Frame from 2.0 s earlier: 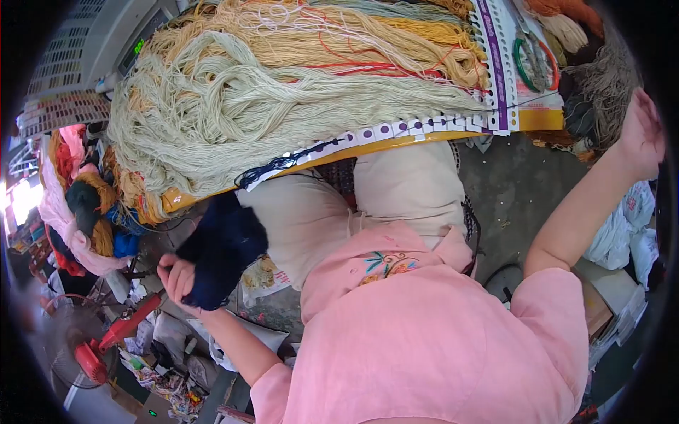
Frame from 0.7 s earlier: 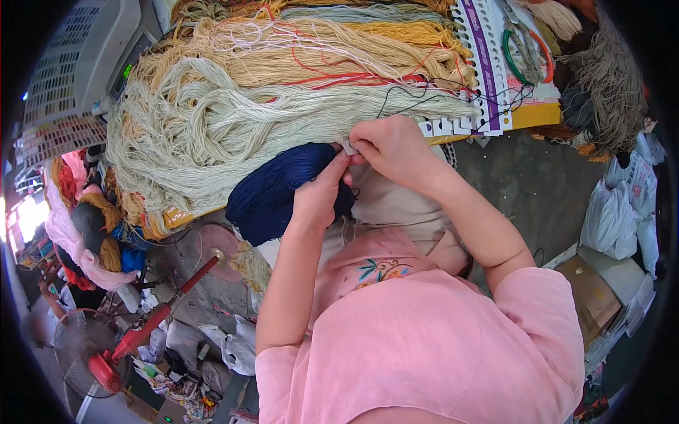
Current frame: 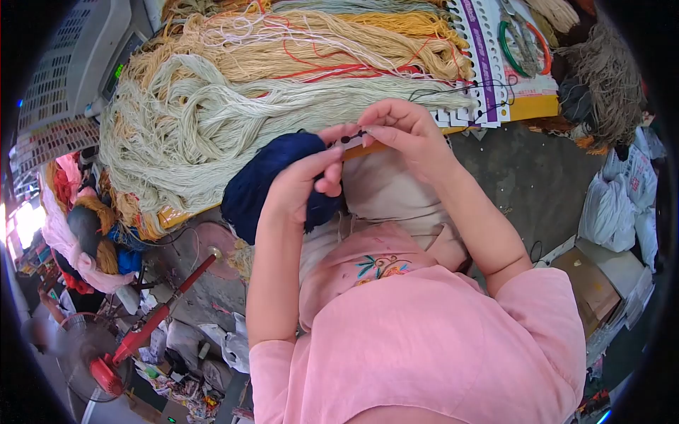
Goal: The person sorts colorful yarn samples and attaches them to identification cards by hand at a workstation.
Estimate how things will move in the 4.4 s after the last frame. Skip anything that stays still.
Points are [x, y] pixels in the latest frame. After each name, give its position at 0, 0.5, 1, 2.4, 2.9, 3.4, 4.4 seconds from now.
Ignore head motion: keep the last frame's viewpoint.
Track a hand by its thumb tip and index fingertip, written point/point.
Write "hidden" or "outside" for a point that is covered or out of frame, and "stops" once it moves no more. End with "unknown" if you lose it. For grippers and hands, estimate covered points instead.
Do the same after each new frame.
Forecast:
navy blue yarn bundle: [267, 180] [190, 253] [258, 229] [254, 220] [272, 189] [285, 177] [264, 182]
navy thread strand: [440, 92] [292, 163] hidden hidden hidden hidden hidden
navy thread strand: hidden hidden [307, 205] hidden [405, 179] [415, 106] [360, 137]
left hand: [331, 153]/[344, 135] [133, 271]/[142, 253] [269, 208]/[316, 181] [244, 222]/[247, 229] [324, 176]/[329, 161] [351, 143]/[356, 141] [294, 149]/[302, 143]
right hand: [373, 134]/[363, 125] [356, 154]/[345, 133] [322, 215]/[317, 217] [438, 155]/[435, 154] [408, 107]/[402, 98] [377, 136]/[376, 134] [412, 137]/[423, 138]

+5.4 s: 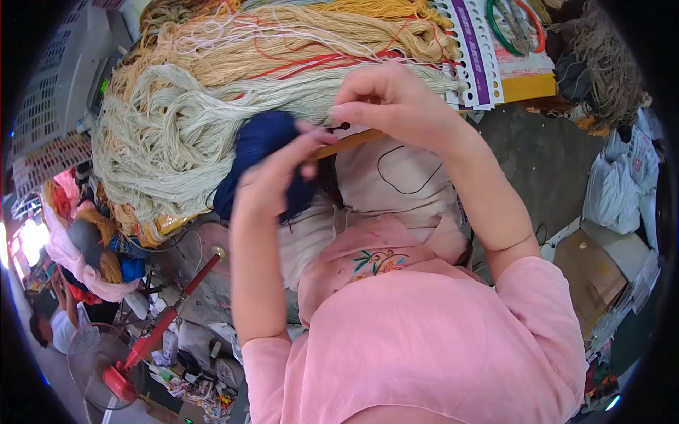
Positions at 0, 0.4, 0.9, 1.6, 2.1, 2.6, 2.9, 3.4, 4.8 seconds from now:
navy blue yarn bundle: [260, 154] [181, 267] [148, 367] [251, 267] [252, 266] [240, 253] [237, 242] [245, 197] [274, 157]
white punched card with navy threads: [342, 129] [325, 139] [339, 119] [339, 119] [339, 119] [339, 119] [339, 119] [339, 119] [358, 124]
navy thread strand: hidden hidden hidden hidden [278, 242] [282, 240] hidden hidden [428, 71]
left hand: [305, 134]/[316, 137] [126, 331]/[120, 315] [126, 414]/[115, 404] [210, 246]/[242, 219] [216, 255]/[262, 220] [267, 241]/[275, 215] [245, 233]/[252, 243] [287, 184]/[296, 164] [322, 117]/[328, 112]
right hand: [345, 120]/[349, 122] [361, 122]/[356, 115] [293, 40]/[278, 19] [296, 226]/[298, 223] [285, 242]/[282, 248] [285, 237]/[285, 244] [328, 204]/[317, 207] [428, 76]/[420, 65] [388, 116]/[383, 104]

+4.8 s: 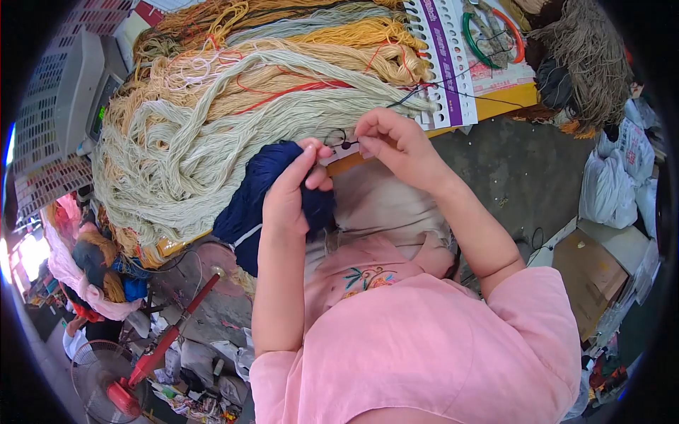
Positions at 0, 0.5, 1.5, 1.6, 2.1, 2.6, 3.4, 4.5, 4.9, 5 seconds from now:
navy blue yarn bundle: [263, 191] [278, 183] [183, 250] [178, 269] [234, 251] [227, 266] [249, 219] [282, 188] stops
white punched card with navy threads: [345, 148] [348, 148] [330, 155] [331, 155] [338, 145] [338, 145] [338, 145] [358, 143] [364, 142] [365, 141]
navy thread strand: [403, 100] [414, 93] [298, 169] hidden hidden hidden hidden hidden hidden hidden
navy thread strand: hidden hidden hidden hidden hidden [281, 244] hidden [400, 96] [407, 96] [408, 96]
left hand: [305, 152]/[310, 146] [339, 149]/[336, 146] [121, 243]/[124, 235] [114, 285]/[115, 268] [236, 230]/[268, 202] [250, 257]/[271, 228] [299, 204]/[306, 184] [350, 150]/[353, 145] [358, 145]/[371, 151] [359, 144]/[370, 152]
right hand: [367, 146]/[361, 135] [363, 144]/[358, 137] [361, 153]/[358, 134] [359, 153]/[358, 135] [330, 190]/[334, 184] [290, 245]/[289, 250] [418, 110]/[412, 97] [380, 140]/[377, 135] stops

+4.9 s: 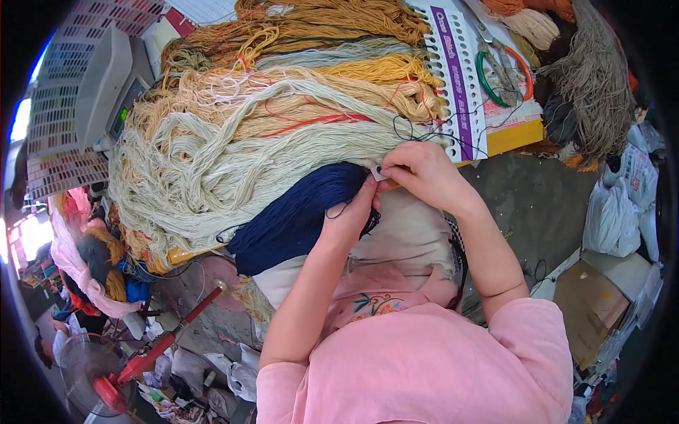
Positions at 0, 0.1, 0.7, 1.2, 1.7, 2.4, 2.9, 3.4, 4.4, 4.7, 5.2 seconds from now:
navy blue yarn bundle: [297, 212] [298, 211] [289, 217] [305, 195] [188, 265] [275, 274] [278, 260] [251, 262] [312, 210] [307, 211] [312, 208]
white punched card with navy threads: [378, 173] [379, 172] [369, 173] [380, 171] [353, 180] [353, 181] [353, 181] [353, 181] [375, 171] stops
navy thread strand: [422, 132] [423, 132] [426, 135] [445, 129] [321, 196] hidden hidden hidden hidden hidden hidden
navy thread strand: hidden hidden hidden hidden hidden hidden [336, 237] [374, 197] [432, 133] [438, 137] [395, 170]
left hand: [374, 176]/[385, 183] [374, 176]/[385, 184] [344, 188]/[354, 175] [387, 181]/[389, 171] [127, 268]/[129, 263] [305, 263]/[336, 235] [286, 238]/[334, 216] [192, 249]/[194, 248] [380, 177]/[383, 175] [383, 177]/[385, 180] [360, 185]/[374, 169]
right hand: [393, 173]/[392, 171] [393, 173]/[393, 170] [393, 173]/[389, 169] [400, 163]/[394, 158] [386, 182]/[386, 167] [338, 268]/[335, 267] [350, 248]/[347, 250] [583, 137]/[582, 133] [402, 171]/[403, 168] [401, 168]/[403, 166] [416, 171]/[421, 169]

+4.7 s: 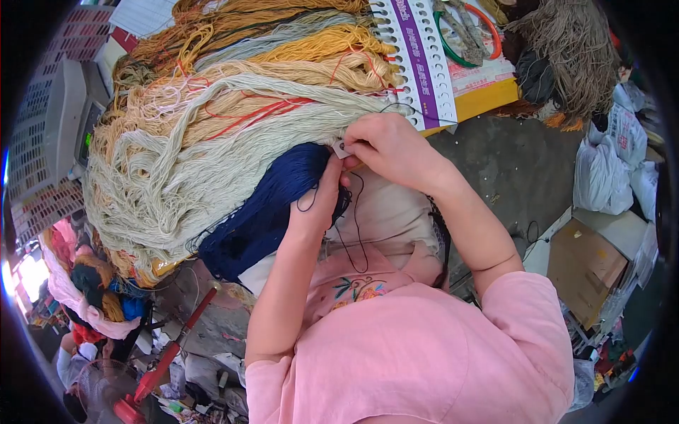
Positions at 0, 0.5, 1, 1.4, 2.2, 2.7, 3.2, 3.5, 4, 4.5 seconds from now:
navy blue yarn bundle: [265, 207] [261, 206] [183, 275] [225, 273] [249, 267] [225, 275] [269, 212] [274, 192] [280, 192] [269, 199]
white punched card with navy threads: [341, 149] [340, 151] [324, 161] [326, 149] [326, 149] [326, 149] [326, 149] [343, 143] [342, 143] [336, 149]
navy thread strand: [395, 108] [347, 151] [290, 179] hidden hidden hidden hidden hidden hidden hidden
navy thread strand: hidden hidden hidden hidden [291, 247] [357, 166] [421, 90] [417, 89] [412, 88] [411, 96]
left hand: [340, 159]/[344, 161] [309, 173]/[322, 153] [122, 283]/[123, 279] [231, 261]/[257, 234] [273, 253]/[293, 222] [185, 294]/[190, 293] [330, 189]/[337, 176] [348, 155]/[352, 147] [352, 148]/[361, 151] [304, 158]/[312, 147]
right hand: [356, 147]/[359, 145] [369, 149]/[376, 146] [350, 159]/[347, 146] [321, 209]/[323, 202] [306, 243]/[305, 243] [529, 114]/[529, 107] [381, 131]/[374, 126] [379, 134]/[376, 131] [373, 135]/[371, 132] [375, 144]/[368, 132]

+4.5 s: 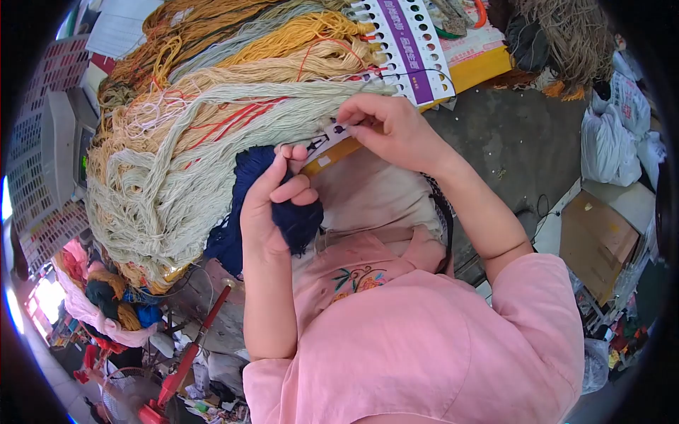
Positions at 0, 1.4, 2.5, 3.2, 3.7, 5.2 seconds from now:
navy blue yarn bundle: [249, 201] [229, 275] [217, 264] [268, 182] [262, 181] [248, 181]
white punched card with navy threads: [329, 138] [323, 132] [323, 132] [344, 127] [339, 132] [331, 137]
navy thread strand: hidden [277, 253] [347, 108] [418, 64] [409, 69] [385, 83]
left hand: [280, 156]/[287, 144] [226, 253]/[266, 218] [181, 231]/[194, 221] [350, 129]/[352, 138] [335, 139]/[348, 144] [284, 143]/[292, 121]
right hand: [355, 131]/[347, 120] [288, 245]/[283, 245] [493, 44]/outside [365, 117]/[368, 112] [358, 124]/[359, 122] [358, 127]/[351, 122]

